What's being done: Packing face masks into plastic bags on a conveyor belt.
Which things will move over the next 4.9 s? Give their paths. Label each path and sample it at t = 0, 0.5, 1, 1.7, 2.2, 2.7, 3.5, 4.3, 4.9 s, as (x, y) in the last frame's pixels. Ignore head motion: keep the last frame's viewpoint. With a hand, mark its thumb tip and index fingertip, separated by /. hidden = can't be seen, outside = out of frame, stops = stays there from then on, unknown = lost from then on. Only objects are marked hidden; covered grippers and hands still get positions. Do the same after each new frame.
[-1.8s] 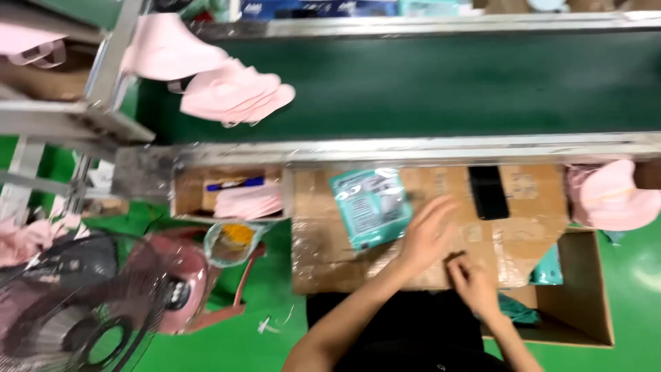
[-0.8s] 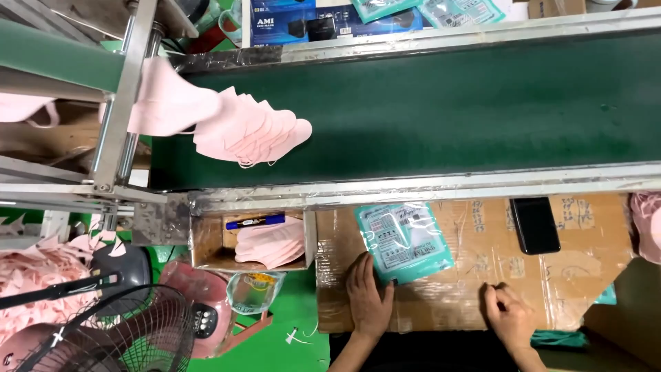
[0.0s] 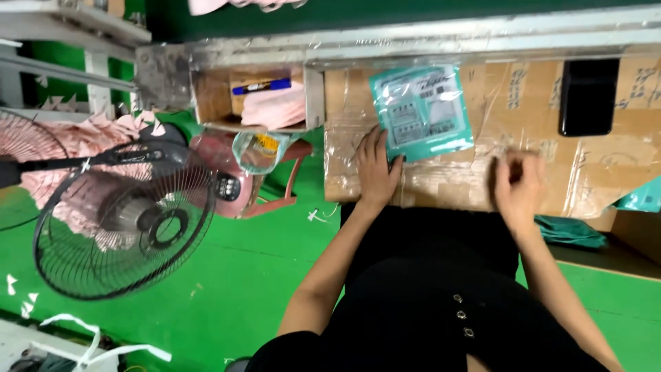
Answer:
stack of pink face masks: (243, 4) outside (556, 162) (506, 155) (474, 154) (454, 165) (459, 128) (465, 175) (477, 199)
teal plastic mask bag: (421, 112) (421, 112) (421, 112) (421, 112) (413, 105) (421, 116) (426, 91) (461, 179) (489, 199)
left hand: (402, 158)/(384, 131) outside (518, 165)/(548, 145) (489, 168)/(479, 123) (425, 146)/(433, 132) (430, 144)/(436, 131) (442, 137)/(434, 124) (478, 172)/(483, 158) (450, 170)/(452, 162)
right hand: (502, 160)/(506, 162) (488, 143)/(488, 137) (538, 165)/(556, 142) (499, 189)/(547, 144) (502, 152)/(504, 141) (464, 155)/(474, 149) (481, 160)/(475, 154) (493, 182)/(497, 171) (541, 161)/(547, 158)

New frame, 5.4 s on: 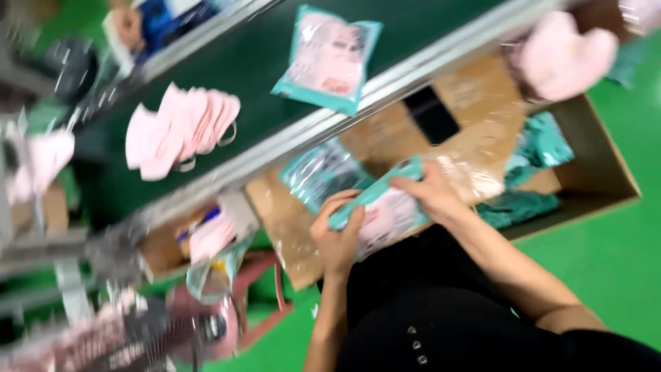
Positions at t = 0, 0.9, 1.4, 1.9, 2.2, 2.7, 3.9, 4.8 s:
stack of pink face masks: (386, 215) (364, 29) hidden hidden hidden hidden hidden hidden
teal plastic mask bag: (382, 209) (364, 31) hidden hidden hidden hidden hidden hidden
filled teal mask bag: (327, 59) (362, 35) hidden hidden hidden hidden hidden hidden
thick stack of teal bags: hidden hidden hidden hidden hidden hidden (546, 236) (318, 357)
left hand: (360, 207)/(356, 203) (344, 216)/(347, 208) (338, 215)/(342, 209) (441, 250)/(445, 225) (458, 251)/(463, 213) (462, 240)/(460, 204) (485, 213)/(465, 181) outside/(295, 367)
right hand: (393, 184)/(391, 178) (388, 34)/outside unknown

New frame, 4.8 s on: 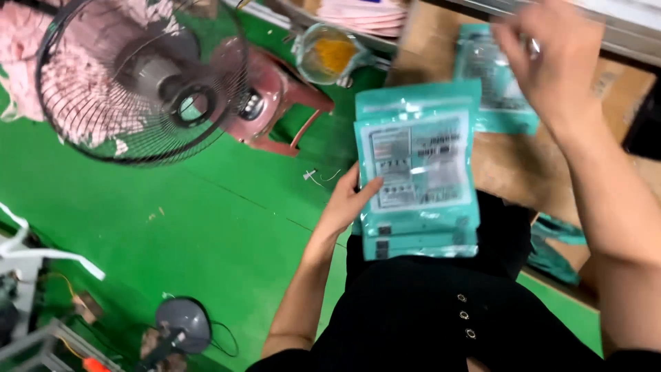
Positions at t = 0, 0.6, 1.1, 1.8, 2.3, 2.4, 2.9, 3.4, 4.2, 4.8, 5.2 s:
thin pile of teal bags: (496, 81) (496, 81) (496, 81) (622, 115) outside stops
thick stack of teal bags: (418, 170) (398, 185) (393, 176) (470, 125) (476, 91) (482, 91) (482, 93) (474, 78) stops
stack of pink face masks: outside outside outside outside outside outside outside outside (597, 203) (589, 190) outside
teal plastic mask bag: hidden hidden hidden (621, 115) outside outside outside outside outside outside (652, 122)
left hand: (383, 182)/(384, 160) (358, 201)/(356, 174) (356, 194)/(357, 165) (437, 128)/(436, 106) (455, 100)/(443, 66) (458, 94)/(450, 60) (486, 93)/(485, 45) outside (568, 214)/(607, 142) (572, 205)/(596, 139) (600, 165)/(624, 154)
right hand: (498, 49)/(495, 45) (311, 24)/(307, 20) unknown

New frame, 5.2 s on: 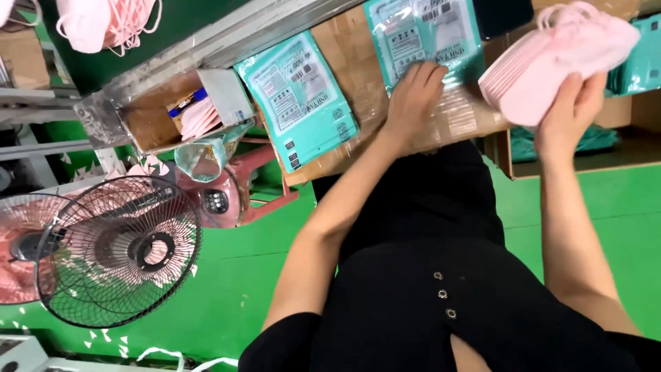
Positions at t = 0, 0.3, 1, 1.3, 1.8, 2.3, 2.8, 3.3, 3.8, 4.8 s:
thin pile of teal bags: (423, 39) (423, 39) (423, 39) (423, 39) (423, 39) (423, 39) (423, 39) (423, 39) (423, 39) (448, 59)
stack of pink face masks: (553, 64) (457, 80) (473, 77) (449, 73) (440, 26) (446, 108) (447, 123) (417, 142) (425, 161) hidden
teal plastic mask bag: (423, 39) (420, 22) outside (444, 22) (460, 20) (455, 110) (455, 125) (462, 128) (489, 146) hidden
teal plastic mask bag: hidden hidden hidden hidden hidden (428, 39) (428, 39) (428, 39) (428, 39) (446, 58)
left hand: (439, 87)/(442, 68) (440, 83)/(444, 63) (435, 80)/(407, 54) (438, 82)/(433, 69) (494, 124)/(495, 118) (414, 94)/(412, 83) (407, 104)/(404, 92) (418, 110)/(419, 105) (465, 137)/(471, 129) (407, 131)/(396, 96)
right hand: (566, 75)/(570, 52) (482, 71)/(482, 61) (494, 57)/(501, 47) (473, 56)/(511, 26) (479, 76)/(474, 69) (515, 79)/(544, 38) (499, 67)/(497, 60) (471, 105)/(470, 98) (483, 150)/(486, 138) (499, 78)/(502, 62)

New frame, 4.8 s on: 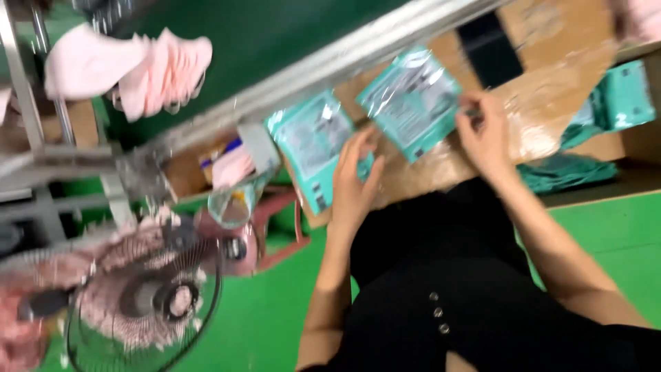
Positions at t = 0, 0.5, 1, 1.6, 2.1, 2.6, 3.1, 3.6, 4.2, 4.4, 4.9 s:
thin pile of teal bags: (411, 101) (411, 99) (389, 96) stops
stack of pink face masks: (160, 74) (160, 74) (160, 74) outside (461, 140) (447, 143) (460, 129) (443, 121) (440, 121) (433, 142) (434, 136)
teal plastic mask bag: (411, 101) (411, 99) (388, 96) (388, 96) (388, 96) (388, 96) (388, 96) (385, 89) (390, 90) (382, 93) (384, 100)
left hand: (381, 161)/(369, 132) (396, 175)/(391, 148) (388, 161)/(383, 137) outside (431, 171)/(388, 105) (441, 159)/(417, 112) (439, 153)/(418, 113) (421, 121)/(416, 100) (414, 121)/(415, 105) (399, 118)/(399, 110) (406, 141)/(397, 129)
right hand: (458, 116)/(459, 104) (409, 155)/(402, 126) (467, 86)/(482, 52) (459, 80)/(482, 36) (452, 153)/(460, 111) (434, 167)/(466, 101) (479, 133)/(480, 116) (460, 108)/(458, 104) (449, 106)/(445, 99) (441, 123)/(445, 116) (442, 118)/(454, 104)

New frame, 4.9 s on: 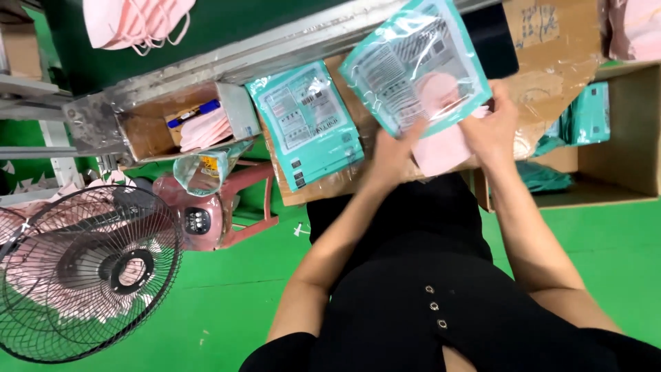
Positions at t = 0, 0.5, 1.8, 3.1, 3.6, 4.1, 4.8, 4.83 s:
stack of pink face masks: (442, 122) (430, 72) (430, 157) (415, 169) outside outside hidden hidden
teal plastic mask bag: (416, 67) (413, 64) (435, 151) (424, 171) outside outside hidden hidden
left hand: (418, 121)/(409, 108) (425, 118)/(425, 106) (406, 124)/(401, 114) (396, 137)/(392, 125) (356, 117)/(355, 92) (374, 142)/(382, 131) (412, 163)/(421, 154) (414, 163)/(423, 154)
right hand: (457, 102)/(471, 89) (454, 113)/(443, 111) (472, 107)/(477, 104) (421, 117)/(416, 105) outside outside outside outside

